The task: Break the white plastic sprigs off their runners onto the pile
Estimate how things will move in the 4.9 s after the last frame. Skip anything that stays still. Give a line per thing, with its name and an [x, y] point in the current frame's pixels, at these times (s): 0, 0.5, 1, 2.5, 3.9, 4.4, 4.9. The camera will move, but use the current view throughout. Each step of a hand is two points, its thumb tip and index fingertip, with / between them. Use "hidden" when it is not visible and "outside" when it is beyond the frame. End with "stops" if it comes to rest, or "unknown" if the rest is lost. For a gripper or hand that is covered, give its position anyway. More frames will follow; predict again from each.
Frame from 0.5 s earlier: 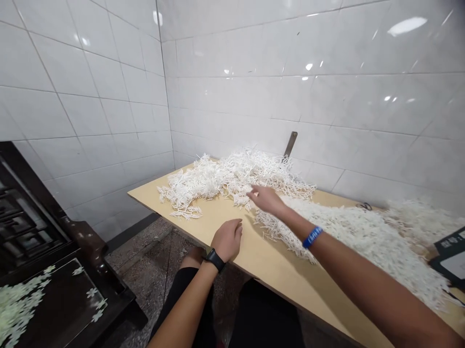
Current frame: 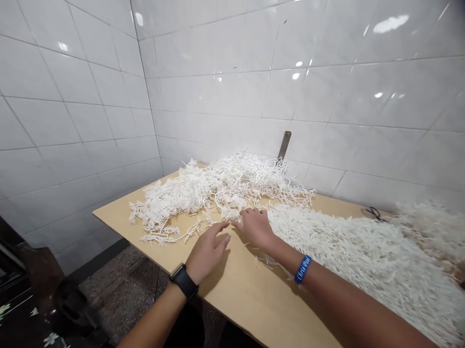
tangled clump of white plastic runners: [230, 201] [234, 193] [228, 155] hidden hidden hidden hidden
small bunch of white plastic sprigs: hidden hidden [253, 208] [256, 275] [283, 237] [290, 229] [275, 208]
left hand: [227, 237]/[229, 225] [225, 190]/[226, 192] [220, 153]/[218, 148] [257, 199]/[256, 204] [289, 234]/[288, 242] [299, 227]/[291, 238] [285, 207]/[286, 213]
right hand: [234, 221]/[239, 218] [240, 201]/[246, 212] [259, 210]/[273, 229] [261, 280]/[247, 261] [289, 248]/[288, 259] [291, 247]/[289, 252] [270, 288]/[259, 276]

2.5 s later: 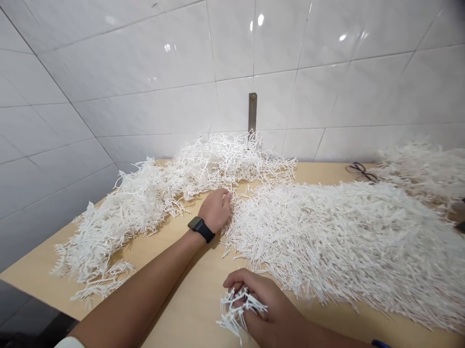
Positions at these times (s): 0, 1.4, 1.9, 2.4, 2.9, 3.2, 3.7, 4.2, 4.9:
small bunch of white plastic sprigs: [239, 308] [266, 242] [274, 225] [250, 204] [238, 198] [239, 197] [273, 228] [279, 228] [278, 239]
left hand: [230, 193]/[231, 198] [272, 239]/[273, 245] [284, 221]/[277, 236] [260, 200]/[265, 205] [245, 192]/[249, 199] [248, 192]/[254, 198] [285, 225]/[288, 237] [282, 226]/[292, 231] [287, 232]/[296, 240]
right hand: [246, 314]/[224, 291] [275, 258]/[277, 272] [279, 252]/[277, 260] [259, 332]/[242, 312] [266, 241]/[249, 228] [260, 273]/[248, 266] [269, 253]/[276, 276] [277, 238]/[277, 243] [276, 238]/[279, 261]

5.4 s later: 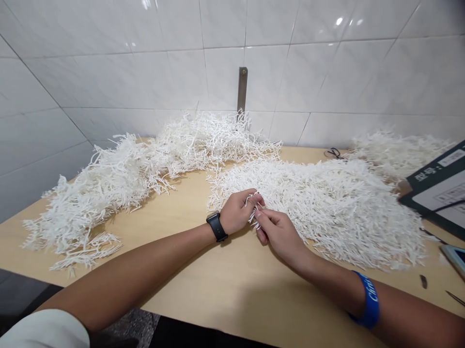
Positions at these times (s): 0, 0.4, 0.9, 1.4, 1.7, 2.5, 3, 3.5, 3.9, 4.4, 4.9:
small bunch of white plastic sprigs: [254, 210] [252, 204] [250, 204] [250, 206] [256, 208] [254, 206] [232, 179] [212, 168] [227, 187] [257, 213] [258, 219]
left hand: [261, 194]/[263, 208] [257, 189]/[258, 203] [253, 186]/[256, 200] [253, 184]/[255, 194] [263, 198]/[260, 208] [261, 195]/[250, 206] [241, 177]/[242, 180] [209, 167]/[217, 165] [238, 177]/[228, 191] [269, 210]/[274, 193] [262, 203]/[263, 216]
right hand: [254, 209]/[263, 235] [254, 208]/[262, 232] [254, 206]/[255, 223] [260, 208]/[256, 216] [263, 205]/[261, 215] [260, 207]/[258, 213] [260, 210]/[257, 212] [259, 210]/[256, 213] [259, 209]/[256, 213] [263, 206]/[259, 207] [259, 209]/[261, 222]

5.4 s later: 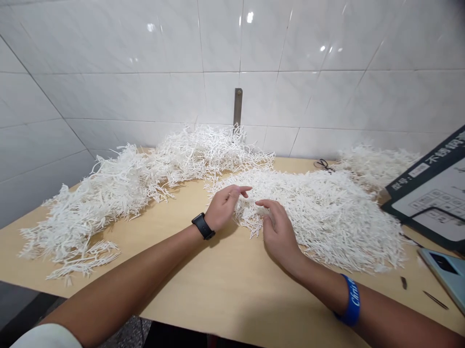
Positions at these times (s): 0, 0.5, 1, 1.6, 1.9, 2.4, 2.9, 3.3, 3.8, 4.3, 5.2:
small bunch of white plastic sprigs: [248, 206] [253, 225] [254, 224] [254, 218] [250, 223] [252, 226] [255, 225] [255, 218] [254, 221] [229, 192] [250, 213]
left hand: [240, 186]/[252, 189] [257, 209]/[272, 201] [259, 212]/[267, 212] [254, 203]/[257, 208] [266, 225]/[267, 199] [255, 207]/[267, 202] [256, 214]/[269, 205] [256, 207]/[270, 206] [258, 210]/[269, 214] [232, 177]/[239, 194] [253, 203]/[249, 209]
right hand: [266, 214]/[256, 207] [253, 219]/[248, 220] [261, 212]/[259, 226] [257, 213]/[255, 221] [254, 220]/[250, 217] [252, 219]/[253, 231] [259, 211]/[259, 232] [254, 216]/[252, 223] [254, 217]/[254, 231] [256, 224]/[255, 236] [256, 217]/[250, 219]

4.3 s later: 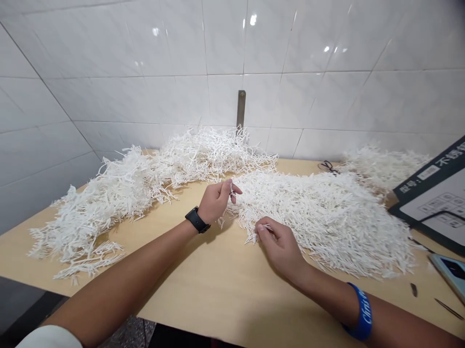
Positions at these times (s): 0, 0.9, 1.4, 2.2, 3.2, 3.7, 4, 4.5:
small bunch of white plastic sprigs: [232, 193] [252, 214] [252, 211] [256, 210] [253, 211] [257, 217] [257, 220] [224, 182]
left hand: [235, 178]/[241, 196] [256, 204]/[252, 211] [253, 201]/[247, 211] [260, 208]/[265, 207] [257, 206]/[253, 217] [257, 213]/[252, 222] [260, 213]/[245, 223] [234, 179]/[226, 195]
right hand: [258, 225]/[258, 238] [259, 218]/[252, 221] [263, 216]/[253, 216] [261, 216]/[259, 211] [262, 216]/[262, 220] [257, 217]/[259, 226] [260, 217]/[263, 236] [256, 235]/[262, 256]

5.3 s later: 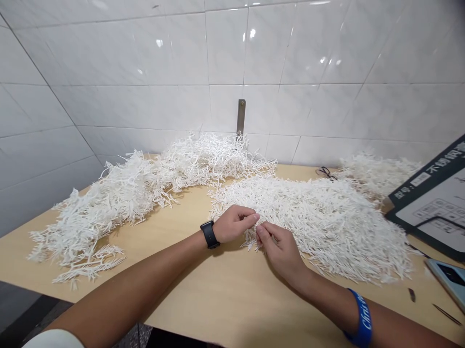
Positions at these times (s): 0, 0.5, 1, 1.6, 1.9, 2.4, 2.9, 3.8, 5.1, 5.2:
small bunch of white plastic sprigs: [256, 223] [237, 193] [220, 181] [234, 195] [244, 213] [248, 216] [251, 221] [255, 228] [254, 235] [253, 235]
left hand: [263, 217]/[245, 229] [238, 188]/[238, 202] [226, 180]/[223, 168] [236, 194]/[243, 187] [240, 212]/[250, 206] [255, 216]/[270, 209] [248, 206]/[260, 211] [260, 222]/[251, 232] [260, 224]/[244, 234] [260, 224]/[244, 234]
right hand: [258, 225]/[261, 242] [257, 230]/[248, 234] [253, 232]/[251, 245] [234, 270]/[225, 249] [255, 238]/[245, 228] [257, 229]/[251, 220] [254, 228]/[254, 230] [252, 232]/[255, 243] [251, 235]/[251, 246] [252, 235]/[251, 246]

